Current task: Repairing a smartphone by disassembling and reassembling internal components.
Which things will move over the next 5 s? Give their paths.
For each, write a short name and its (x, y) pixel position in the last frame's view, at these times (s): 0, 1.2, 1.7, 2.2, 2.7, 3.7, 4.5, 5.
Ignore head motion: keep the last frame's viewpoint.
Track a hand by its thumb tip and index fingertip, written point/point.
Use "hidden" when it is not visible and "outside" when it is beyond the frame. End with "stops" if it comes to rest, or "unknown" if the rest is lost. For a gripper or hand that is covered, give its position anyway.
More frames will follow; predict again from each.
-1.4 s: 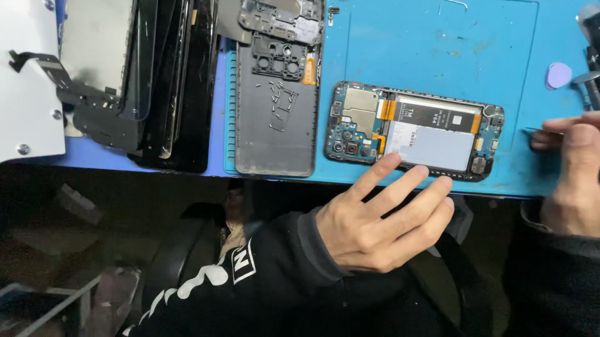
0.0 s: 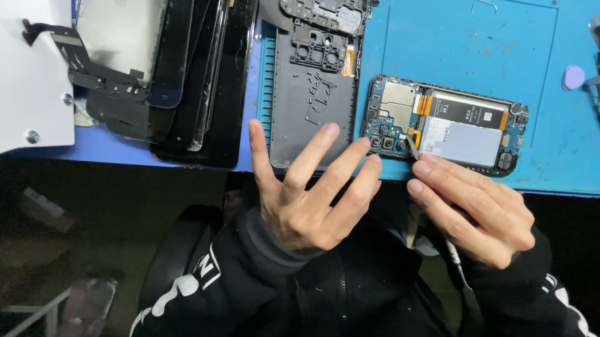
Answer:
opened smartphone with exposed battery: (444, 126) (447, 125) (451, 121) (453, 117) (457, 118) (459, 117) (450, 129) outside
double-ended metal spudger: (447, 234) (472, 244) (552, 228) (456, 216) (453, 213) (476, 201) outside outside
left hand: (366, 174)/(371, 161) (403, 166)/(405, 130) (403, 158)/(404, 152) (396, 176)/(407, 155) (388, 177)/(401, 154) (390, 180)/(407, 159) (435, 200)/(454, 174) unknown
right hand: (425, 193)/(419, 177) (447, 208)/(445, 200) (475, 165)/(489, 169) (422, 165)/(426, 149) (424, 166)/(426, 148) (465, 161)/(447, 145) (577, 164)/(592, 141) (599, 164)/(582, 154)

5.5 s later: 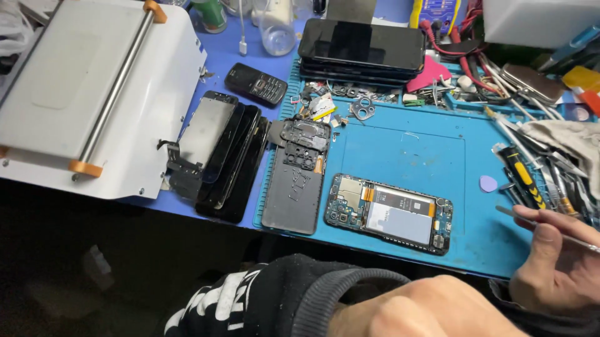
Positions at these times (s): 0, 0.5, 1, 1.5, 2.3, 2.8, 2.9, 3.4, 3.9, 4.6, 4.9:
opened smartphone with exposed battery: (388, 213) (399, 215) (399, 226) (401, 225) stops
double-ended metal spudger: (567, 239) (571, 229) (572, 233) (533, 252) (505, 233) stops
gray precision screwdriver: (518, 201) (518, 201) (518, 201) (518, 201) (530, 239) (530, 239) (540, 236) (514, 227) (505, 220) (500, 217) (505, 215)
left hand: outside (439, 277)/(445, 251) (432, 273)/(442, 254) (432, 273)/(440, 258) (427, 284)/(437, 267) (427, 281)/(439, 264) (427, 281)/(439, 264) (431, 269)/(438, 259) stops
right hand: (547, 233)/(545, 226) (551, 227)/(556, 223) (581, 265)/(567, 260) (549, 280)/(551, 268) (537, 228)/(541, 218) (516, 240)/(515, 226) (526, 234)/(531, 218) (544, 247)/(536, 239) (521, 230)/(513, 236) (507, 236)/(521, 219) (491, 222)/(508, 215)

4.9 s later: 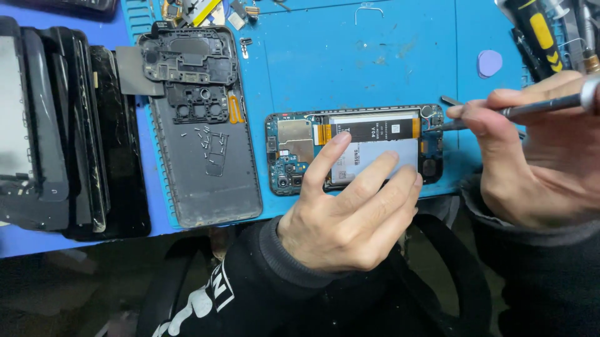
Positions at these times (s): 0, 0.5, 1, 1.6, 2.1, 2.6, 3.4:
gray precision screwdriver: (520, 112) (514, 104) (521, 103) (519, 103) (517, 116) (532, 109) (462, 165)
right hand: (475, 108)/(508, 97) (502, 120)/(563, 94) (556, 101)/(568, 75) (568, 105)/(580, 70) (555, 122)/(571, 95) (577, 127)/(569, 94) (457, 151)/(428, 123)

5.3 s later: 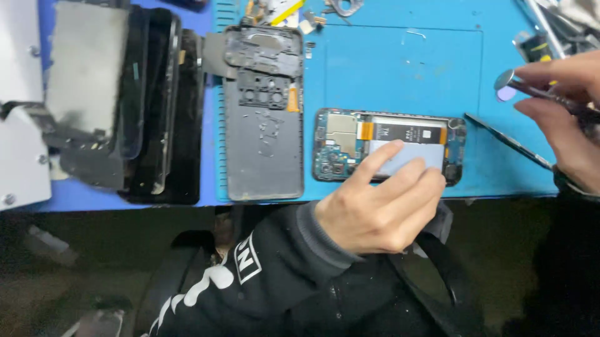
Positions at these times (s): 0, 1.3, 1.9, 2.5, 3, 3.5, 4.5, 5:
opened smartphone with exposed battery: (389, 147) (402, 150) (395, 156) (394, 157) (393, 159) (394, 159) (381, 167) (394, 168)
gray precision screwdriver: (558, 98) (511, 171) stops
left hand: (419, 198)/(430, 182) (431, 201)/(444, 186) (432, 209)/(436, 197) (431, 207)/(438, 194) (430, 211)/(445, 193) (437, 213)/(447, 192) (453, 220)/(471, 164) (462, 213)/(458, 168)
right hand: (527, 116)/(531, 92) (495, 172)/(472, 152) (484, 173)/(467, 159) (486, 173)/(464, 159) (485, 178)/(466, 163) (485, 181)/(465, 161) outside outside

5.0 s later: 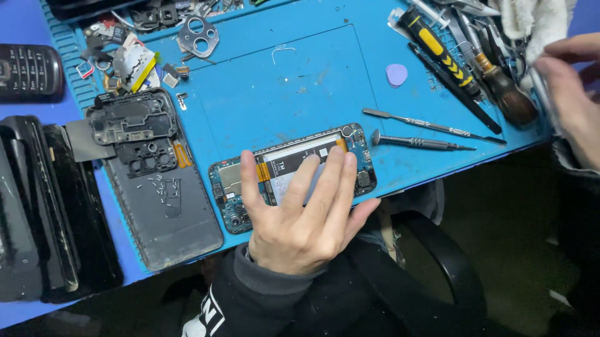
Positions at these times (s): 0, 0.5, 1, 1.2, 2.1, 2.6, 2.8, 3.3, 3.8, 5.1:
black curved tweezers: hidden hidden (508, 96) (460, 128) (417, 115) (413, 114) (412, 121) (402, 130) (393, 140) (395, 154)
left hand: (368, 199)/(348, 159) (362, 201)/(348, 159) (360, 194)/(347, 160) (354, 191)/(344, 159) (349, 187)/(342, 161) stops
right hand: (553, 78)/(549, 72) (500, 48)/(509, 42) (479, 108)/(466, 94) (436, 131)/(436, 95) (411, 119)/(393, 102) (410, 122)/(389, 105) (404, 127)/(383, 107) (388, 137)/(371, 118) (378, 142)/(367, 123) (388, 153)/(366, 137)

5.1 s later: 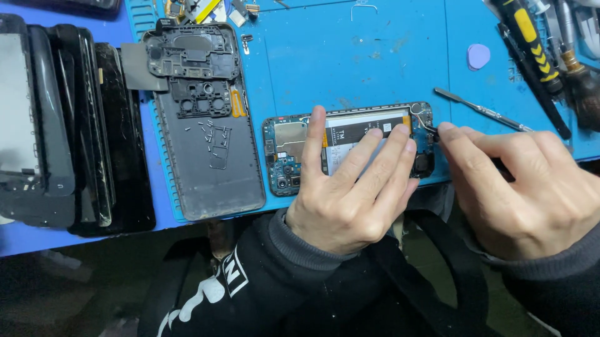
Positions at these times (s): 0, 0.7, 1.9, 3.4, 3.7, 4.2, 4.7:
black curved tweezers: (473, 153) (484, 149) (486, 115) (474, 113) (516, 96) (502, 108) (510, 191)
right hand: (462, 150)/(444, 128) (461, 143)/(465, 125) (484, 123)/(472, 97) (467, 116)/(459, 100) (497, 107)/(494, 89) (480, 121)/(476, 89) (465, 168)/(459, 139)

